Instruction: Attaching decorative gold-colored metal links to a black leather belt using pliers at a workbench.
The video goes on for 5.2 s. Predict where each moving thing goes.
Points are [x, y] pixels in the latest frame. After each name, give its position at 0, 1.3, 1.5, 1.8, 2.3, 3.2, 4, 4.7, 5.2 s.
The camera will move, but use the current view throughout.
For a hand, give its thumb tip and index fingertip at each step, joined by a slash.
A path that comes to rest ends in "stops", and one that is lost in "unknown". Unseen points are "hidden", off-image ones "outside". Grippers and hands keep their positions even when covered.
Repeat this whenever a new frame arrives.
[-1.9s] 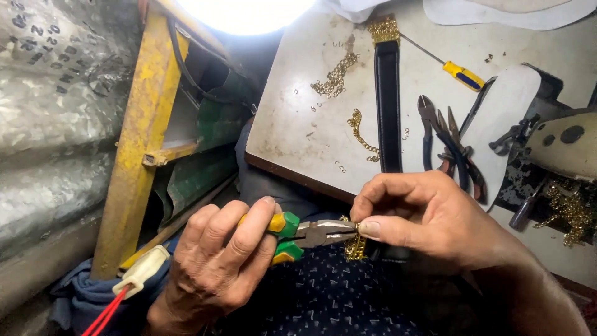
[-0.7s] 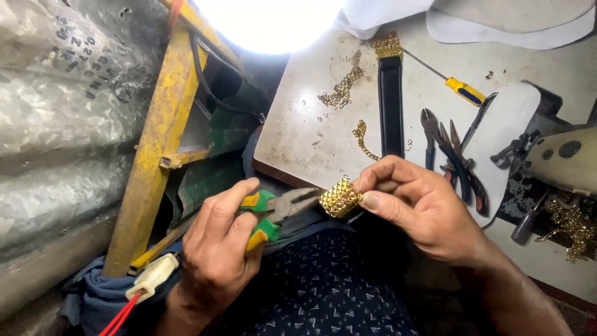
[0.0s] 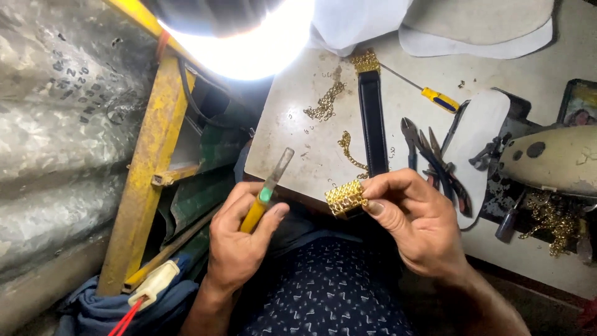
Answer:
black leather belt with gold links: [378, 159] [337, 229] [334, 234] [334, 249] [324, 231] [382, 176] [361, 209] [354, 205] [347, 203]
green and yellow pliers: [266, 194] [291, 148] stops
smartphone: [580, 105] [580, 105] [580, 105] [580, 105] [580, 105] [580, 105] [573, 152] [567, 190] [554, 238]
left hand: [285, 207]/[274, 215] [295, 196]/[296, 178] [285, 189]/[288, 172] [287, 181]/[283, 162] [273, 170]/[268, 157] [299, 169]/[287, 158] [286, 205]/[273, 189] [274, 208]/[262, 189] [278, 203]/[263, 185]
right hand: [370, 203]/[369, 196] [322, 180]/[318, 166] [326, 174]/[319, 166] [319, 180]/[310, 164] [312, 174]/[304, 167] [357, 202]/[345, 188] [542, 155]/[542, 203] [549, 186]/[575, 211] [519, 247]/outside

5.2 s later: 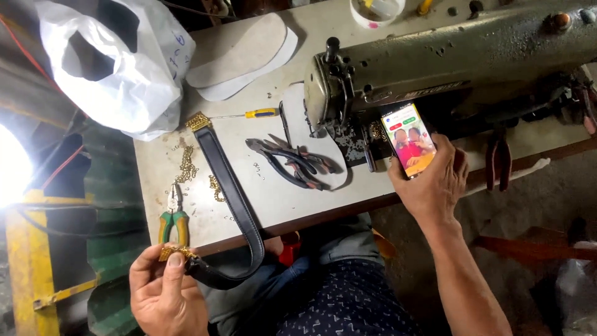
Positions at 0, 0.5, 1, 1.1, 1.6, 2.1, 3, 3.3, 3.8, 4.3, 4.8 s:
smartphone: [409, 140] [409, 138] [407, 135] [407, 134] [407, 135] [408, 134] [407, 126] stops
left hand: [177, 255]/[158, 249] [170, 252]/[150, 251] [166, 251]/[146, 249] [167, 250]/[147, 248] [168, 251]/[146, 244] [165, 250]/[145, 248] [168, 251]/[149, 252] [168, 244]/[150, 246] [171, 236]/[152, 238] stops
right hand: [396, 163]/[437, 136] [392, 154]/[429, 127] [389, 140]/[418, 117] [389, 139]/[417, 116] [386, 140]/[415, 117] [388, 141]/[416, 118] [248, 179]/[251, 169] [247, 180]/[249, 170] [250, 175]/[248, 166] [377, 153]/[390, 139] [389, 141]/[412, 115]

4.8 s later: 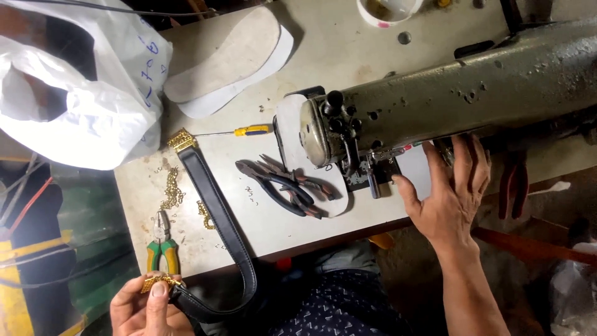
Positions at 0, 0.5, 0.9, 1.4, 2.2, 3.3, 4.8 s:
left hand: [159, 278]/[140, 279] [159, 281]/[140, 281] [160, 283]/[141, 281] [162, 282]/[143, 281] [162, 281]/[144, 279] [166, 279]/[149, 278] [117, 271]/[103, 271]
right hand: [395, 174]/[424, 144] [393, 174]/[424, 144] [395, 175]/[427, 143] [399, 177]/[434, 145] [418, 181]/[443, 159] [434, 212]/[431, 200] [336, 240]/[350, 215]

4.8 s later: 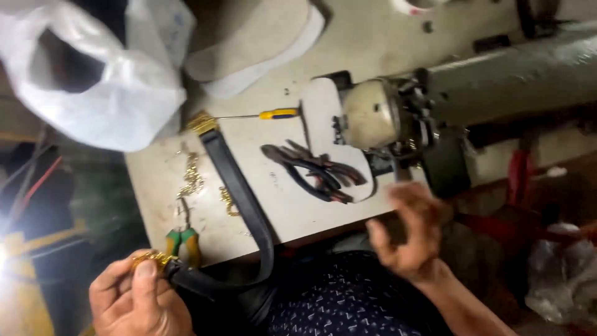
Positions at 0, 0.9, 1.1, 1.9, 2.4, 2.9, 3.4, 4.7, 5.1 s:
black leather belt with gold links: [258, 224] [262, 228] [262, 229] [262, 231] [258, 245] [203, 287] [179, 285] [181, 274] [198, 272]
left hand: [146, 261]/[129, 263] [153, 261]/[132, 262] [155, 261]/[134, 263] [156, 264]/[136, 265] [166, 262]/[153, 261] [127, 268]/[105, 264] [84, 267]/[70, 261] [84, 240]/[114, 242] [102, 243]/[90, 235]
right hand: [374, 223]/[390, 199] [437, 194]/[471, 177] [435, 194]/[467, 177] [440, 194]/[468, 177] [403, 213]/[428, 193] [153, 279]/[137, 251] [120, 246]/[115, 237] [131, 234]/[111, 226] [142, 230]/[132, 225]

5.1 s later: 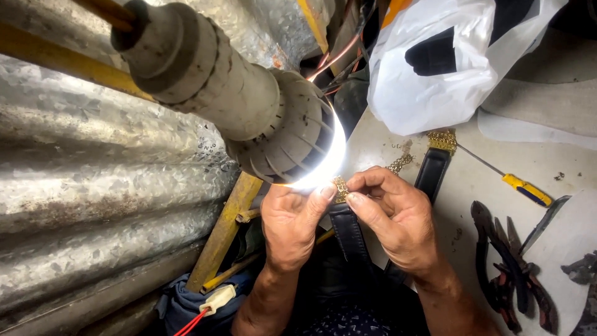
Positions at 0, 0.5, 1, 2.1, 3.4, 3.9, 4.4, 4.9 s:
black leather belt with gold links: [366, 267] [368, 269] [364, 268] [361, 267] [385, 286] [387, 284] [378, 275] [377, 272]
green and yellow pliers: hidden hidden hidden hidden [339, 210] [303, 246] [319, 241] [312, 234]
left hand: [330, 188]/[325, 174] [327, 190]/[318, 174] [325, 192]/[314, 176] [322, 195]/[316, 176] [347, 226]/[330, 198] [319, 257]/[313, 265] [334, 255]/[326, 257] [325, 244]/[317, 236]
right hand: [353, 199]/[349, 189] [353, 199]/[356, 183] [348, 205]/[357, 184] [346, 203]/[342, 197] [380, 187]/[378, 179] [379, 197]/[377, 190] [369, 203]/[369, 199] [364, 214]/[360, 209]

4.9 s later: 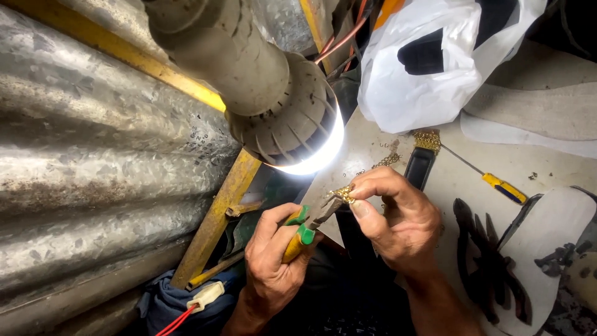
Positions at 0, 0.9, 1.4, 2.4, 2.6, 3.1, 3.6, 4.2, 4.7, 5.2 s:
black leather belt with gold links: [369, 261] [366, 262] [367, 262] [375, 268] [377, 268] [374, 269] [375, 277] [402, 312] [394, 307] [403, 289]
green and yellow pliers: [303, 228] [294, 227] [293, 226] [292, 232] [293, 232] [292, 230] [299, 228] [312, 248] [310, 239] [314, 243]
yellow-handled screwdriver: [489, 178] [489, 178] [489, 178] [489, 178] [489, 178] [489, 178] [489, 178] [482, 180] [502, 188] [405, 278]
left hand: [317, 236]/[309, 229] [295, 229]/[289, 225] [292, 234]/[284, 224] [295, 237]/[291, 237] [304, 242]/[299, 238] [296, 237]/[284, 233] [308, 239]/[310, 237] [323, 271]/[317, 260] [319, 262]/[315, 255] [323, 257]/[319, 255]
right hand: [357, 205]/[353, 200] [345, 205]/[341, 196] [345, 202]/[339, 200] [341, 207]/[333, 201] [341, 206]/[336, 200] [341, 205]/[336, 204] [384, 239]/[393, 217] [486, 218]/[481, 193] [490, 200]/[497, 193] [407, 313]/[402, 280]

